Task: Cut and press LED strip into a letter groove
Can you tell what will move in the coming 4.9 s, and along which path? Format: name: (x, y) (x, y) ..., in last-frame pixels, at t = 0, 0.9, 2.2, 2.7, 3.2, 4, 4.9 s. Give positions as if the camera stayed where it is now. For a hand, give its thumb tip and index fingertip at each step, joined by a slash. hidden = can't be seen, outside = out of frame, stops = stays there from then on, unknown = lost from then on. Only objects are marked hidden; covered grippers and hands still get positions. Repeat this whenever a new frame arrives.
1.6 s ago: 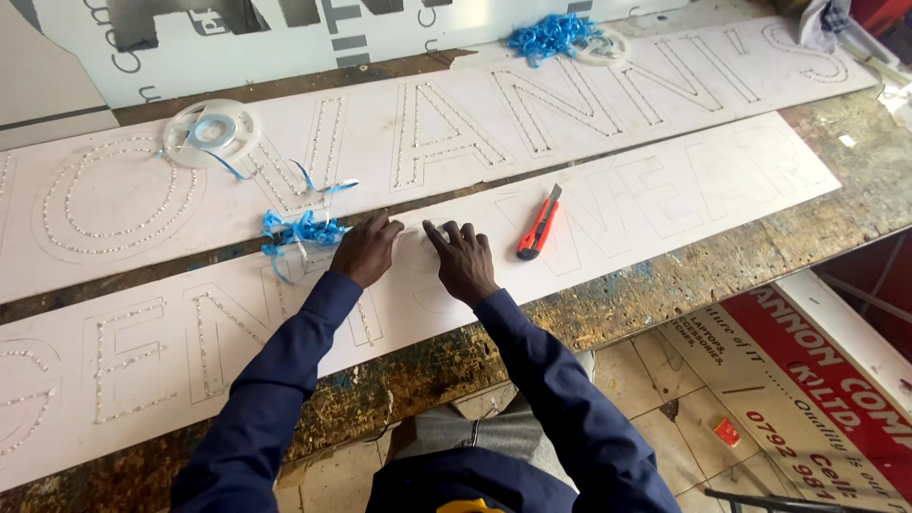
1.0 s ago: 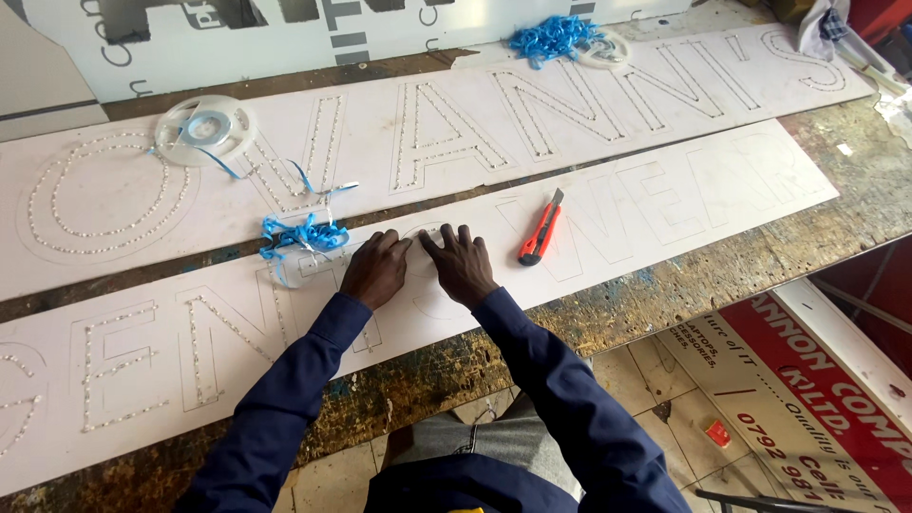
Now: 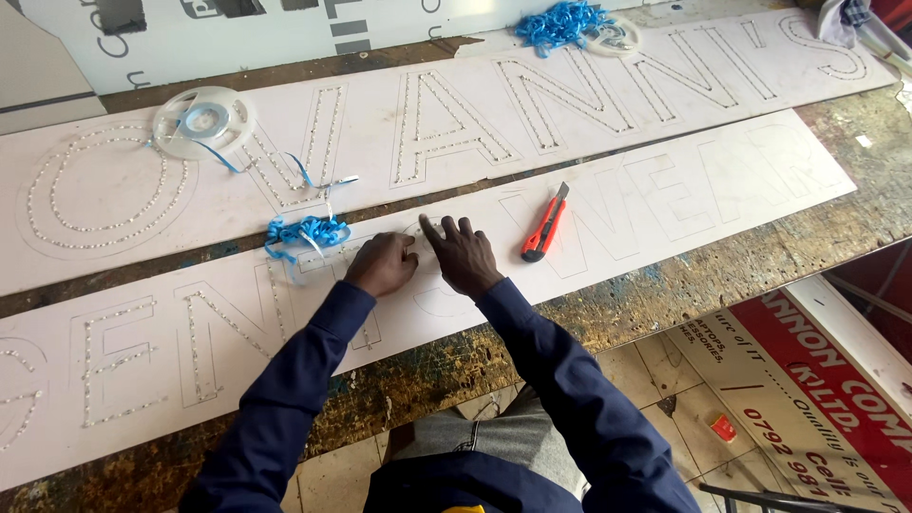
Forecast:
LED strip with blue backing tape: (416, 235) (400, 266) (411, 259) (414, 266) (406, 268) (422, 258) (429, 261)
right hand: (450, 257)/(422, 222) (411, 272)/(409, 261) (415, 289)/(408, 285) (423, 282)/(422, 290) (422, 276)/(414, 272) (449, 263)/(436, 253) (454, 263)/(450, 257)

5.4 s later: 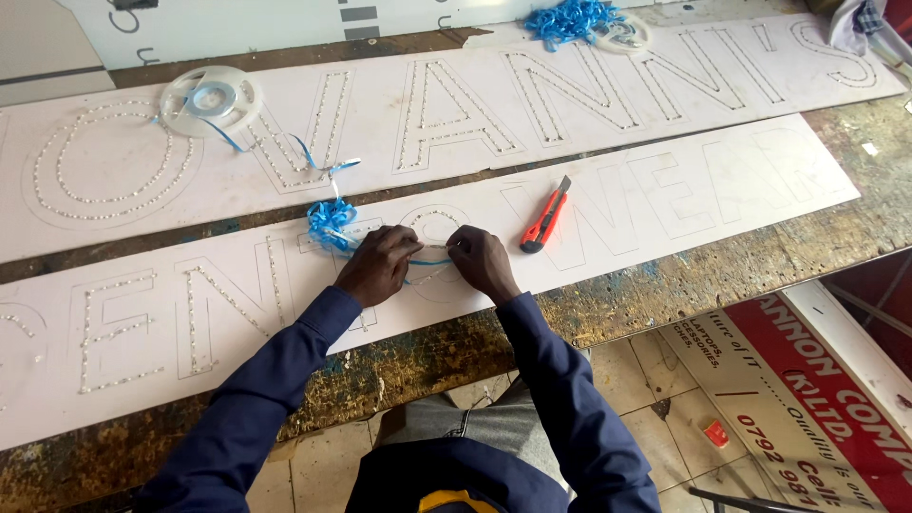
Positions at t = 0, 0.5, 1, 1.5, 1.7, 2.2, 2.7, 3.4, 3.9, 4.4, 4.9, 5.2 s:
left hand: (406, 254)/(418, 253) (406, 259)/(424, 248) (399, 262)/(419, 236) (406, 268)/(423, 253) (406, 269)/(423, 253) (418, 243)/(422, 244) (416, 247)/(419, 247) (417, 246)/(425, 245) (409, 239)/(413, 219) (403, 230)/(398, 223) (404, 229)/(399, 223) (409, 237)/(420, 235)

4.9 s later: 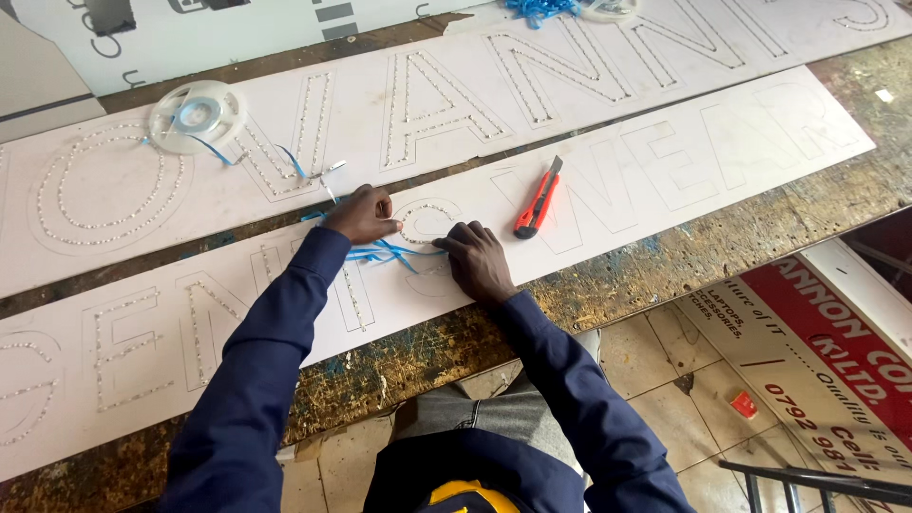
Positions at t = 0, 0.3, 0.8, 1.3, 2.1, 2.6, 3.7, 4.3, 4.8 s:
LED strip with blue backing tape: (410, 241) (419, 243) (426, 241) (430, 241) (425, 246) (425, 245) (422, 244) (418, 248) (409, 240)
left hand: (394, 225)/(388, 219) (400, 232)/(411, 229) (411, 235)/(418, 198) (416, 240)/(428, 197) (414, 244)/(419, 244) (418, 244)/(417, 243) (414, 245)/(415, 243) (413, 242)/(416, 231) (399, 237)/(394, 224)
right hand: (452, 250)/(436, 246) (451, 250)/(436, 245) (445, 246)/(439, 205) (446, 247)/(436, 208) (441, 243)/(434, 234) (445, 247)/(434, 247) stops

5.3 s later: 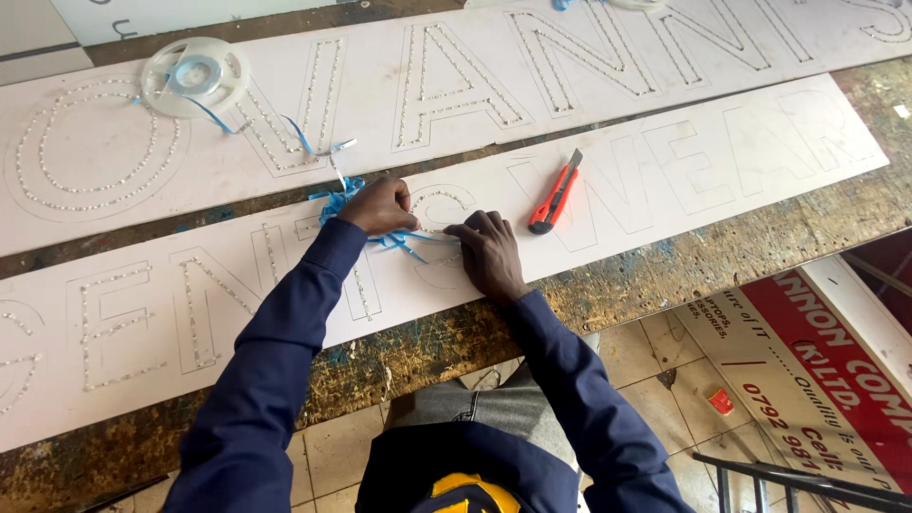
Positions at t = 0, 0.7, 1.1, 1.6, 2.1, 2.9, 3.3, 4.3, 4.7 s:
LED strip with blue backing tape: (425, 229) (429, 229) (434, 234) (442, 235) (440, 237) (442, 238) (449, 238) (458, 238) (461, 238)
left hand: (414, 228)/(408, 216) (411, 225)/(418, 186) (417, 232)/(422, 206) (427, 233)/(427, 210) (428, 234)/(424, 213) (430, 231)/(434, 219) (436, 254)/(443, 242) (439, 260)/(448, 242) (438, 263)/(454, 241)
right hand: (463, 240)/(448, 233) (464, 235)/(448, 230) (462, 238)/(447, 231) (465, 237)/(454, 225) (470, 241)/(457, 236) (474, 243)/(461, 240) (474, 243)/(458, 238) (473, 231)/(466, 218) (472, 230)/(470, 218)

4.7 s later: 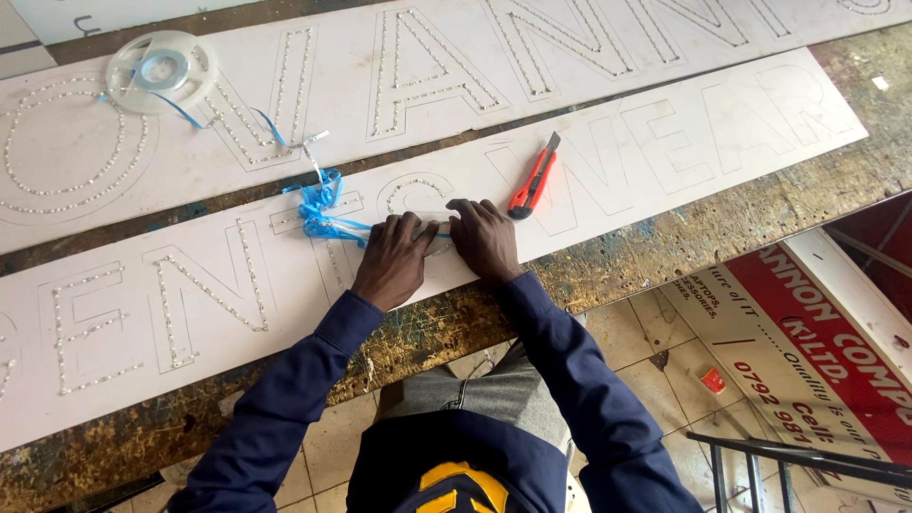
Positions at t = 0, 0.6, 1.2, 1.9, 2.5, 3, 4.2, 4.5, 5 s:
LED strip with blue backing tape: (440, 227) (441, 228) (453, 234) (446, 235) (417, 250) (406, 230) (334, 219) (342, 204) (369, 211)
left hand: (418, 253)/(434, 229) (434, 243)/(436, 234) (446, 244)/(440, 230) (441, 212)/(432, 257) (411, 261)/(418, 257) (369, 226)/(371, 238) (332, 223)/(324, 220) (340, 228)/(326, 230) (356, 204)/(337, 158)
right hand: (451, 218)/(449, 206) (452, 219)/(450, 213) (461, 223)/(460, 214) (465, 234)/(452, 222) (437, 244)/(425, 215) (455, 235)/(449, 230) (341, 212)/(323, 211) (368, 185)/(355, 187) (418, 143)/(408, 156)

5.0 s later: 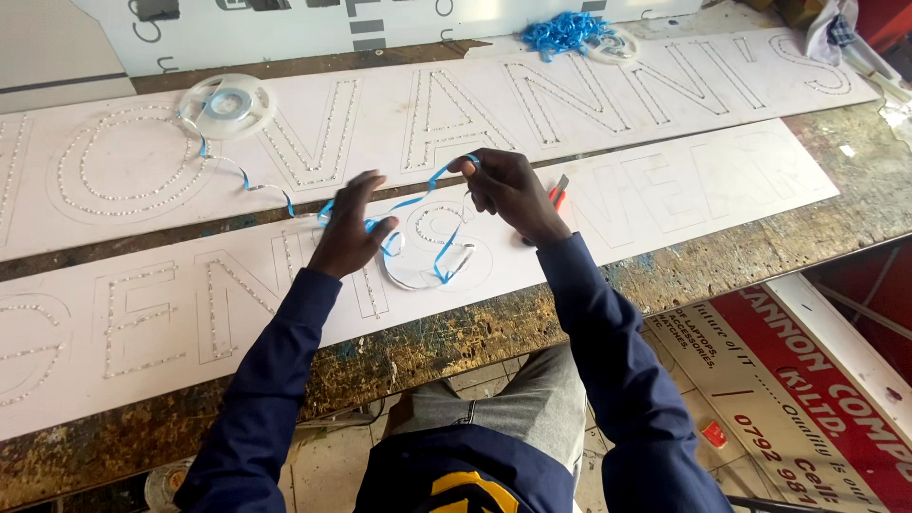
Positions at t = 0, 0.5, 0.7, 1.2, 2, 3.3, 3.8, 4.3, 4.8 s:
LED strip with blue backing tape: (413, 221) (430, 240) (434, 245) (450, 232) (447, 242) (431, 256) (425, 245) (431, 250) (442, 227)
left hand: (399, 217)/(386, 178) (433, 198)/(434, 208) (434, 203)/(437, 219) (435, 187)/(439, 208) (442, 198)/(444, 215) (429, 185)/(435, 207) (437, 173)/(432, 200) (459, 186)/(458, 208) (431, 179)/(436, 201)
right hand: (466, 163)/(454, 174) (447, 208)/(447, 161) (433, 215)/(434, 183) (497, 176)/(489, 176) (465, 205)/(452, 201) (484, 197)/(500, 147) (512, 157)/(489, 172) (456, 219)/(448, 166) (511, 178)/(523, 123)

